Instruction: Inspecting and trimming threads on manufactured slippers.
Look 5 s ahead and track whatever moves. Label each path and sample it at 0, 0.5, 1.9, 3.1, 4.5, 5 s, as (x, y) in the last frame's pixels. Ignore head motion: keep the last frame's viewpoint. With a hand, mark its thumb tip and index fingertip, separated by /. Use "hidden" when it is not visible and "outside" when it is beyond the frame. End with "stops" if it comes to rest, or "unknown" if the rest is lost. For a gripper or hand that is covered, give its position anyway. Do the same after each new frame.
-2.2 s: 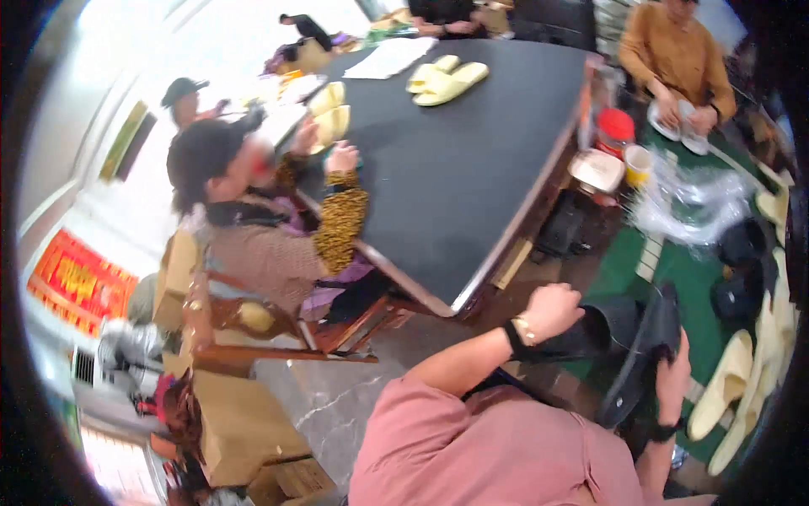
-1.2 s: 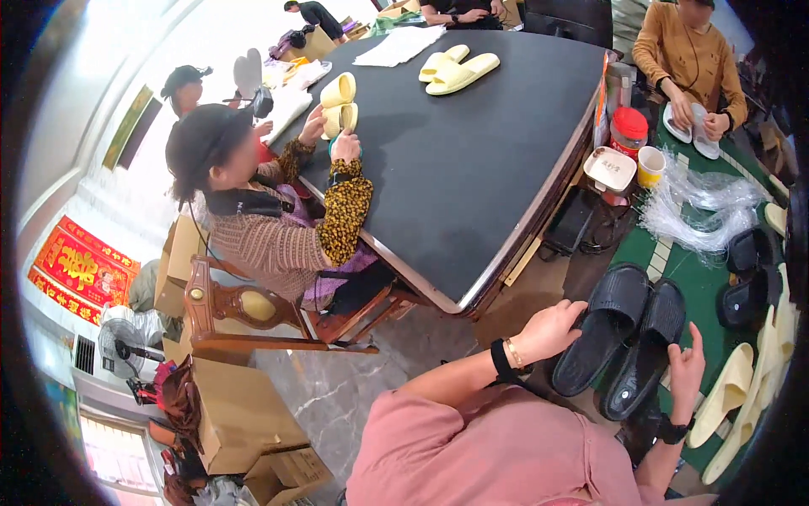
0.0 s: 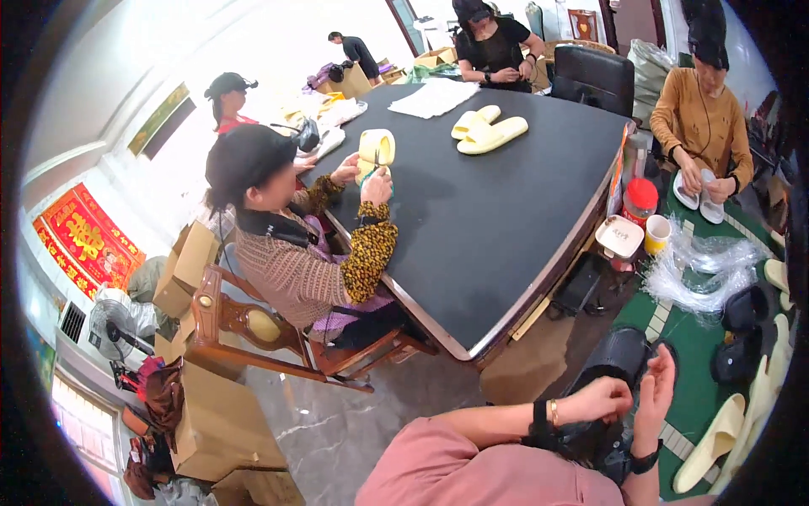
thin clear plastic tie: hidden (619, 383) (613, 379) (651, 344) stops
left hand: (628, 402)/(624, 408) (603, 356)/(604, 365) (598, 339)/(592, 338) (642, 340)/(638, 344) (637, 352)/(636, 346) (638, 351)/(637, 348)
right hand: (652, 374)/(657, 354) (640, 409)/(636, 412) (628, 409)/(632, 399) (662, 348)/(664, 346) (647, 354)/(652, 345) (648, 355)/(653, 345)

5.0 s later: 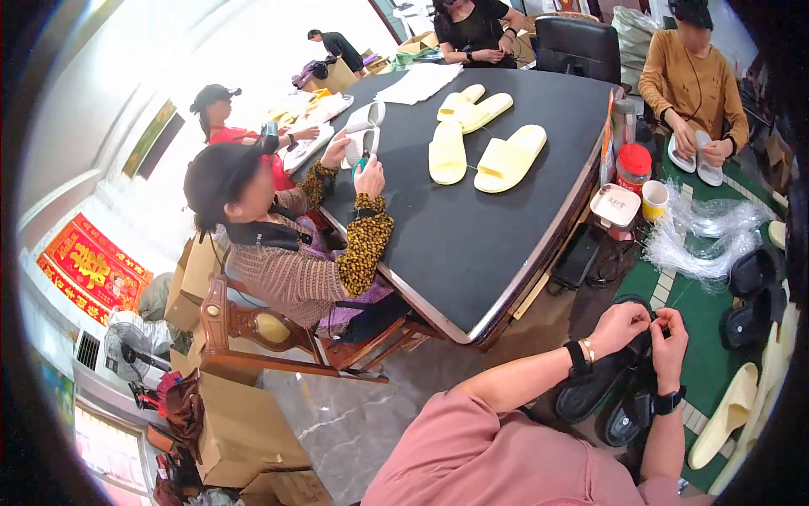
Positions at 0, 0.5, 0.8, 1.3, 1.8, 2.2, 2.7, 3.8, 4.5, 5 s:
black slipper (left foot): (599, 371) (599, 371) (599, 371) (599, 371) (599, 371) (599, 371) (606, 359) (770, 353) stops
black slipper (right foot): (633, 392) (633, 392) (633, 392) (633, 392) (633, 392) (633, 392) (649, 374) hidden hidden hidden
yellow slipper (left foot): (511, 158) (511, 158) (511, 158) (511, 158) (511, 158) (513, 156) (498, 178) (601, 346) (595, 351) (591, 350)
yellow slipper (right foot): (447, 152) (447, 152) (447, 152) (447, 152) (447, 152) (447, 152) hidden (636, 381) (630, 379) (625, 376)
left hand: (644, 323)/(643, 319) (645, 323)/(643, 320) (643, 319)/(641, 316) (643, 325)/(639, 323) (568, 208)/(571, 208) (496, 155)/(497, 158) (455, 179)/(458, 182) (619, 334)/(608, 316) (593, 332)/(606, 325) (583, 346)/(602, 320)
right hand: (655, 326)/(659, 315) (654, 325)/(658, 316) (653, 327)/(656, 319) (651, 329)/(655, 326) (670, 328)/(674, 318) (641, 384)/(641, 379) (629, 364)/(645, 375) (657, 384)/(679, 349) (647, 380)/(666, 350) (671, 330)/(678, 304)

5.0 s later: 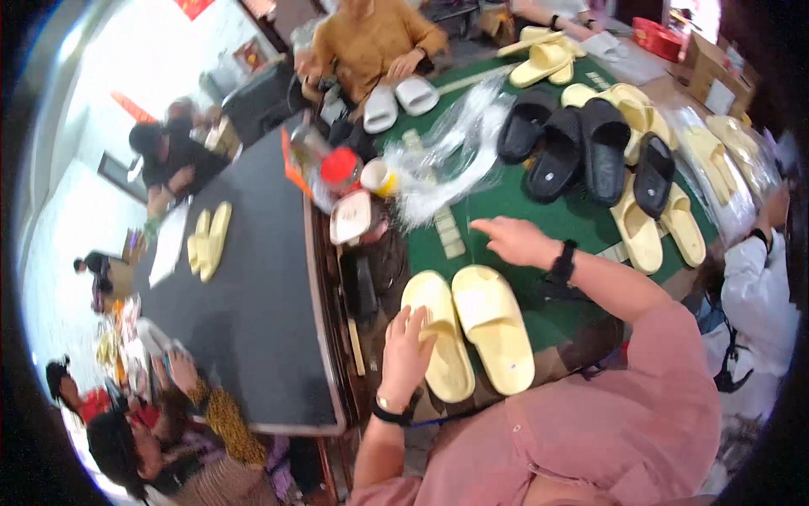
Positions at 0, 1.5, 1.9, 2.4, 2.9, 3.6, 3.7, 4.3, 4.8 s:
thin clear plastic tie: (469, 228) (462, 299) (465, 303) (482, 332) (486, 371) (464, 364) (462, 348) (449, 293) (451, 269)
left hand: (430, 338)/(421, 308) (423, 320)/(434, 315) (436, 322)/(441, 310) (451, 338)/(461, 344) (459, 375)/(456, 381) (440, 351)/(435, 362) (438, 343)/(434, 352) (399, 304)/(395, 306) (406, 285)/(398, 290)
right hand: (491, 246)/(475, 225) (497, 278)/(498, 275) (500, 293)/(501, 290) (513, 331)/(514, 326) (517, 374)/(520, 367) (493, 392)/(498, 386) (492, 365)/(497, 361) (506, 289)/(503, 277) (492, 250)/(498, 248)

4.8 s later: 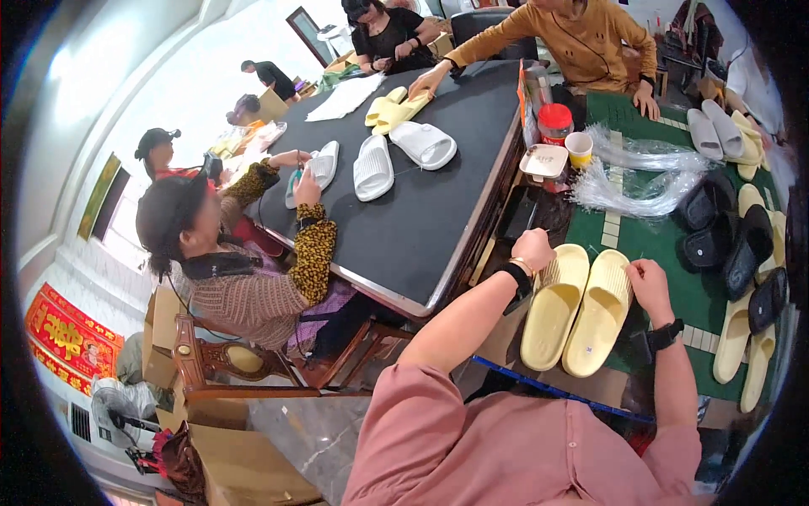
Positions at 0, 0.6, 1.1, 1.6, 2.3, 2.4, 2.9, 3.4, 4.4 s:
left hand: (549, 247)/(539, 247) (575, 257)/(571, 259) (572, 263)/(572, 262) (575, 264)/(574, 261) (573, 266)/(569, 265) (575, 265)/(570, 262) (574, 265)/(574, 258) (572, 261)/(572, 259) (581, 265)/(581, 263)
right hand: (630, 267)/(634, 271) (607, 262)/(609, 253) (596, 267)/(597, 267) (593, 272)/(595, 271) (592, 273)/(595, 272) (592, 273)/(595, 272) (592, 272)/(595, 272) (593, 271)/(595, 271) (599, 271)/(601, 271)

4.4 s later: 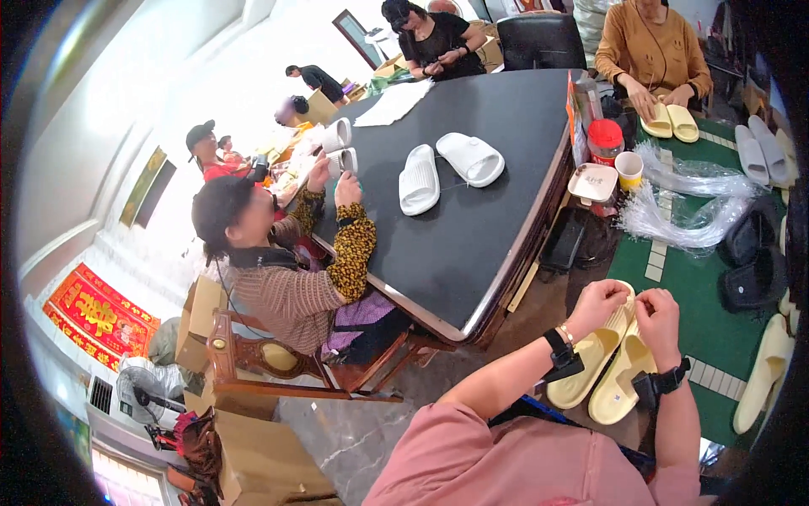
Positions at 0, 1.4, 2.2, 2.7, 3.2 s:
left hand: (623, 295)/(623, 293) (627, 304)/(627, 300) (630, 301)/(629, 299) (565, 236)/(562, 225) (419, 179)/(411, 184)
right hand: (639, 304)/(642, 304) (639, 307)/(641, 308) (642, 305)/(643, 306) (658, 292)/(657, 296) (719, 337)/(718, 343)

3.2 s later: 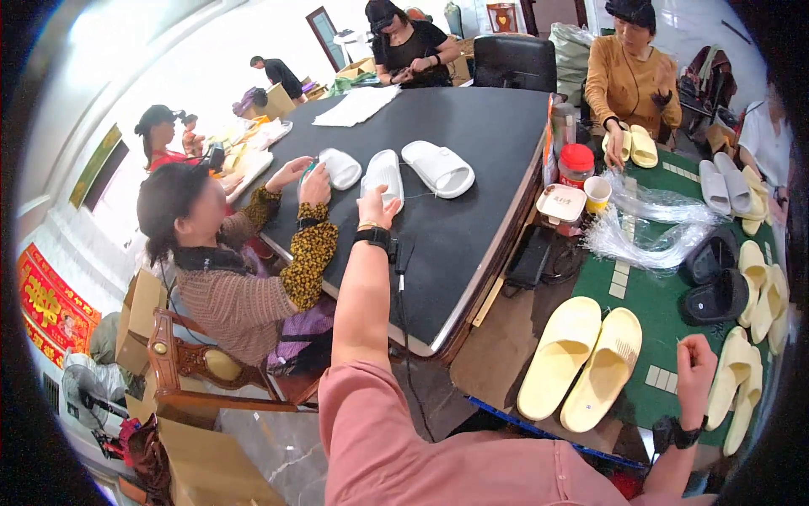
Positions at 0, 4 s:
white slipper (left foot): (382, 181) (571, 364)
left hand: (383, 184)/(372, 190) (548, 363)/(539, 316)
right hand: (684, 347)/(684, 352) (748, 298)/(752, 283)

